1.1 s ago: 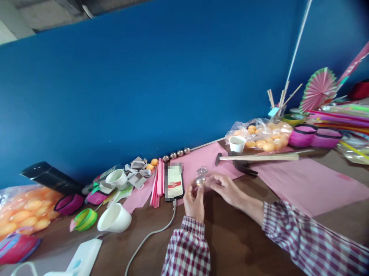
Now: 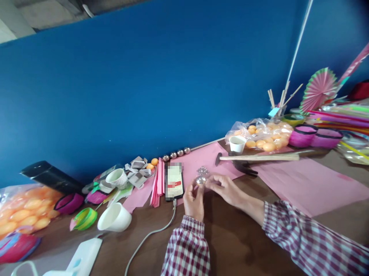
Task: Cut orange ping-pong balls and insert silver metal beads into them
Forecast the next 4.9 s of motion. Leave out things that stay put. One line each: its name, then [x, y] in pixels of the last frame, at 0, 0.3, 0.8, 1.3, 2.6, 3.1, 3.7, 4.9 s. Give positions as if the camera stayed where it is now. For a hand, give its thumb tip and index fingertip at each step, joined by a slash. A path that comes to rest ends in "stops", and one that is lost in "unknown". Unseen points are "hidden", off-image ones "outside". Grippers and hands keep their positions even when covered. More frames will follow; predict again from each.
right hand: [207, 183]/[206, 186] [207, 184]/[206, 187] [207, 185]/[205, 181] [208, 186]/[201, 179] [207, 187]/[201, 178] [207, 190]/[199, 180] stops

